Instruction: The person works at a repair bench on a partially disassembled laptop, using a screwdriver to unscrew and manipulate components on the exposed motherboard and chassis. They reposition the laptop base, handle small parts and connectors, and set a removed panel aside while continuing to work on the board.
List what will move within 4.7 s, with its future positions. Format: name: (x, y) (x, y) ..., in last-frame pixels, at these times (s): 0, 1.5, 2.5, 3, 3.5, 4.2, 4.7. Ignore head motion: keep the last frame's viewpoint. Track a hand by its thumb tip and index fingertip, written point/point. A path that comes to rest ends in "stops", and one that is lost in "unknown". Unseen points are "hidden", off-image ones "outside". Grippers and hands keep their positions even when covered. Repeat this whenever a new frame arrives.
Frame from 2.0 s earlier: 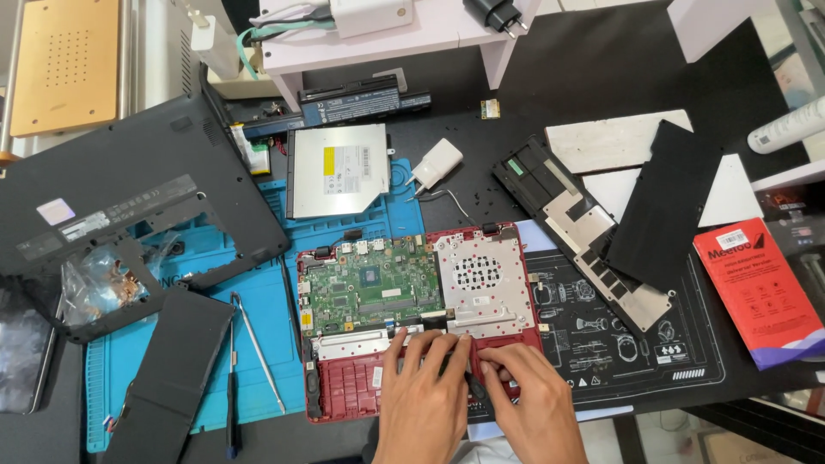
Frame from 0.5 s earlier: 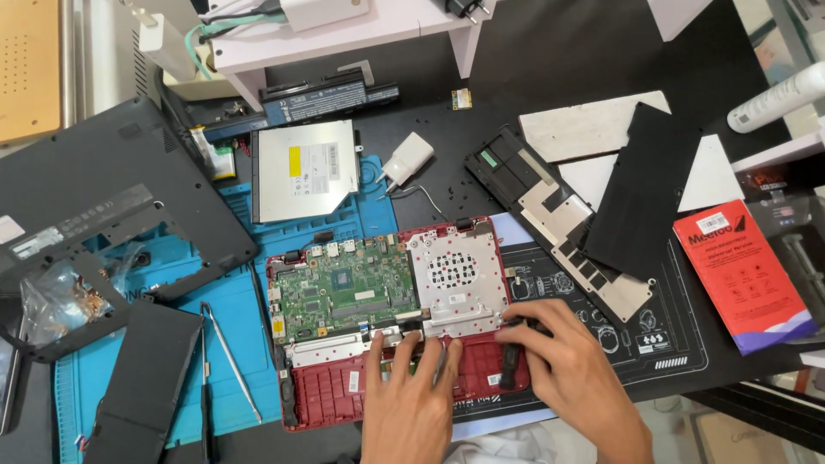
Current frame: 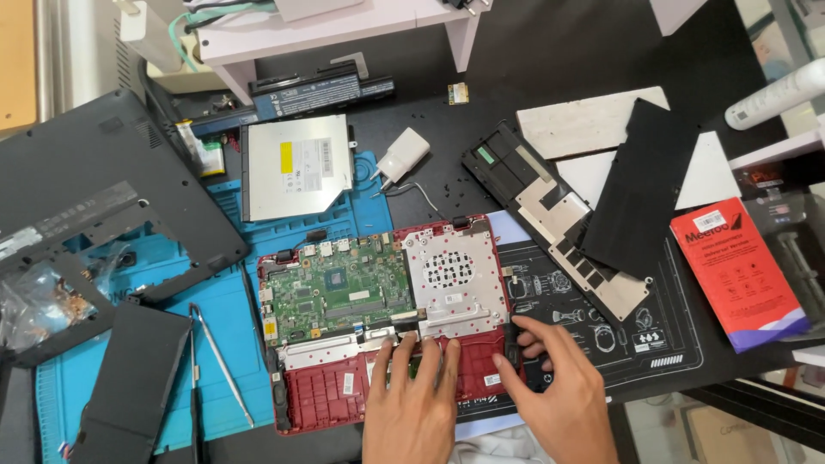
small black laptop speaker module: (512, 345) (520, 348) (529, 346) (527, 341) (529, 346) (524, 351) (513, 350)
left hand: (444, 386)/(448, 339) (466, 391)/(473, 336) (472, 384)/(478, 331) stops
right hand: (497, 362)/(518, 320) (505, 338)/(515, 314) (509, 336)/(516, 319) (508, 331)/(515, 316) (511, 337)/(514, 325) (512, 339)/(522, 328) (520, 349)/(521, 332)

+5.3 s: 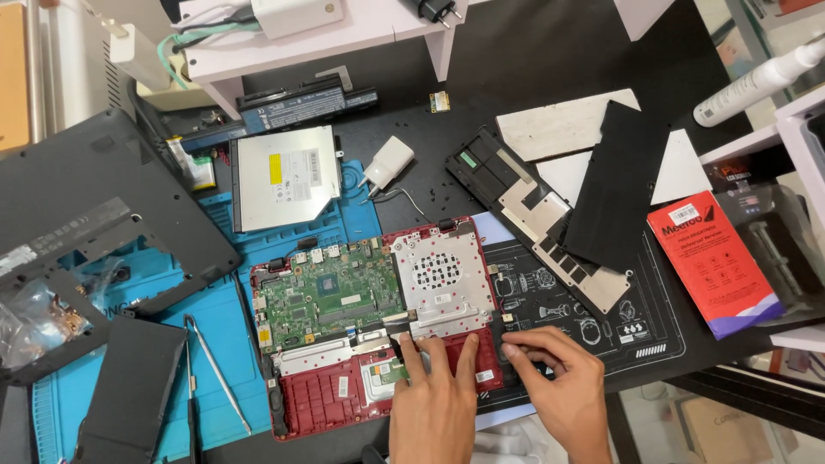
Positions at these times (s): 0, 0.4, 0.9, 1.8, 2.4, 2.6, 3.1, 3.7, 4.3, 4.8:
left hand: (455, 385)/(467, 329) (457, 387)/(466, 331) (447, 400)/(438, 356) (448, 426)/(450, 385) (493, 423)/(494, 384) (491, 419)/(493, 381) (487, 423)/(494, 384) (491, 421)/(495, 379) (497, 428)/(494, 380) (498, 426)/(493, 377)
right hand: (510, 347)/(507, 334) (511, 349)/(507, 335) (509, 351)/(507, 334) (509, 354)/(508, 341) (523, 367)/(514, 344) (519, 388)/(508, 349) (518, 387)/(506, 352) (510, 378)/(507, 347) stops

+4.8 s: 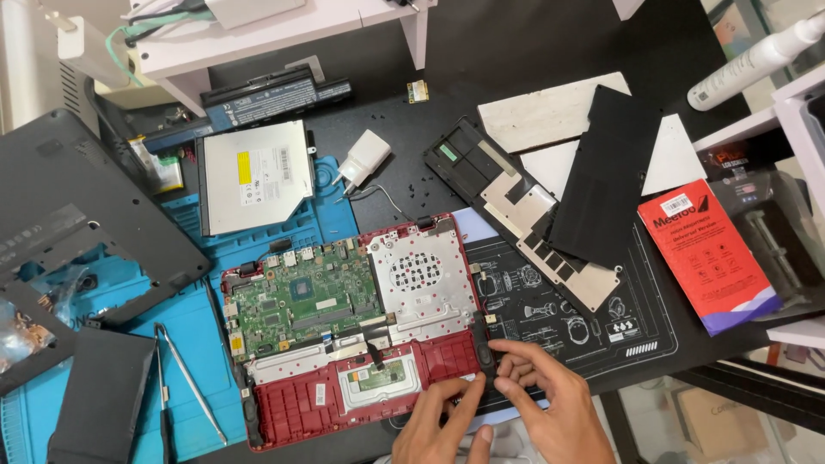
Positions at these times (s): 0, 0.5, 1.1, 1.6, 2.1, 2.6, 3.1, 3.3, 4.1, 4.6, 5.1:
left hand: (483, 432)/(478, 381) (483, 430)/(481, 380) (482, 432)/(479, 379) (478, 432)/(479, 377) (480, 432)/(481, 378) (480, 433)/(481, 380) (463, 423)/(474, 403) (466, 424)/(475, 404) (471, 419)/(472, 380) (459, 412)/(443, 368) (463, 416)/(448, 387)
right hand: (499, 385)/(492, 348) (500, 380)/(491, 334) (498, 376)/(490, 331) (487, 359)/(484, 301) (485, 359)/(480, 303) (492, 359)/(482, 301) (495, 373)/(475, 306) (489, 389)/(470, 306) (482, 386)/(474, 309) stops

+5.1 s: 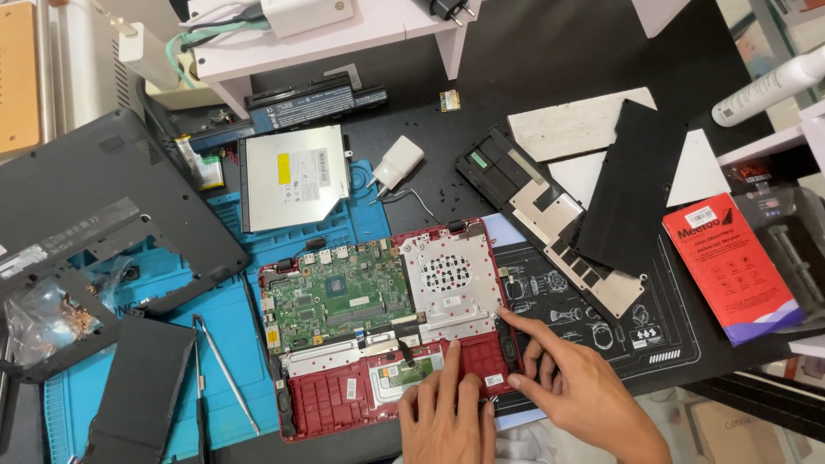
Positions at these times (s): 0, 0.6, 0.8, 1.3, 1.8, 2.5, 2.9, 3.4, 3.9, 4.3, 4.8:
left hand: (486, 409)/(472, 381) (466, 411)/(449, 376) (466, 414)/(449, 381) (466, 407)/(446, 384) (467, 402)/(446, 390) (464, 428)/(446, 400) (466, 418)/(449, 386) (461, 423)/(444, 384) (260, 423)/(256, 416) (200, 425)/(170, 411) (186, 443)/(78, 414)
right hand: (507, 381)/(501, 306) (507, 381)/(500, 305) (506, 380)/(500, 305) (508, 381)/(502, 306) (507, 382)/(503, 306) (510, 366)/(504, 306) (507, 365)/(506, 307) (505, 369)/(499, 313) (417, 400)/(413, 369) (291, 447)/(288, 415) (282, 434)/(279, 396)

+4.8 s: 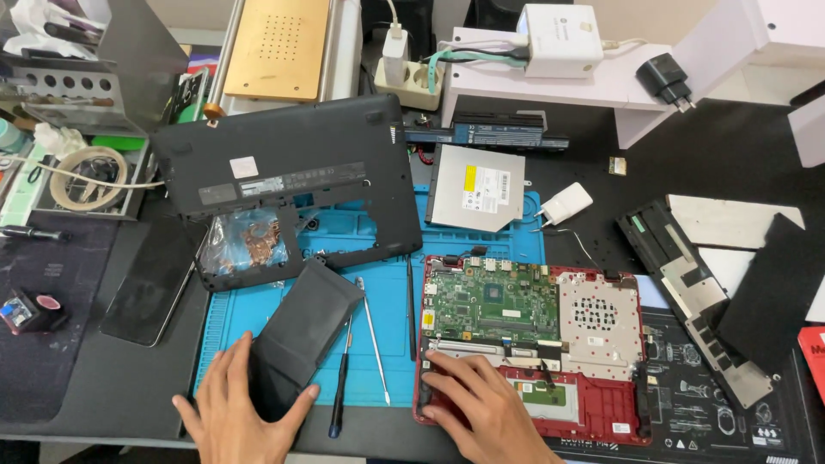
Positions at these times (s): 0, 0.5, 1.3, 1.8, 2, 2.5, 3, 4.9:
flat black laptop battery with wire connector: (294, 345) (294, 342) (272, 369) (275, 362) (266, 385) (267, 380) (267, 380) hidden
left hand: (313, 391)/(242, 330) (305, 393)/(245, 339) (291, 411)/(222, 382) (293, 399)/(219, 374) (220, 421)/(190, 395) (325, 405)/(303, 382) (338, 403)/(325, 383) unknown
right hand: (428, 414)/(431, 378) (428, 409)/(430, 375) (428, 411)/(427, 377) (425, 414)/(425, 381) (423, 414)/(423, 381) (424, 411)/(425, 378) (434, 428)/(433, 400) (560, 406)/(562, 389)

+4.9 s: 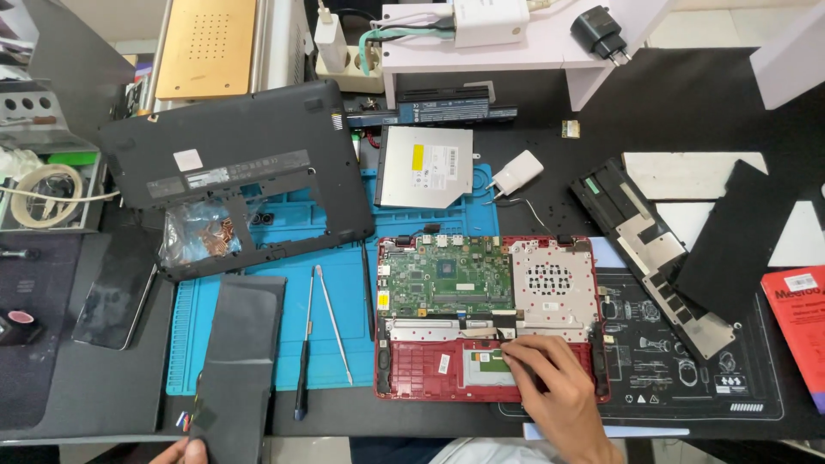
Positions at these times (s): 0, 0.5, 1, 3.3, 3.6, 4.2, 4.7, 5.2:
flat black laptop battery with wire connector: hidden hidden (381, 364) (247, 344) stops
right hand: (511, 364)/(511, 347) (513, 370)/(514, 357) (522, 392)/(524, 361) (512, 361)/(511, 342) (517, 368)/(519, 351) (514, 366)/(520, 353) (520, 378)/(516, 357) (524, 387)/(513, 360)

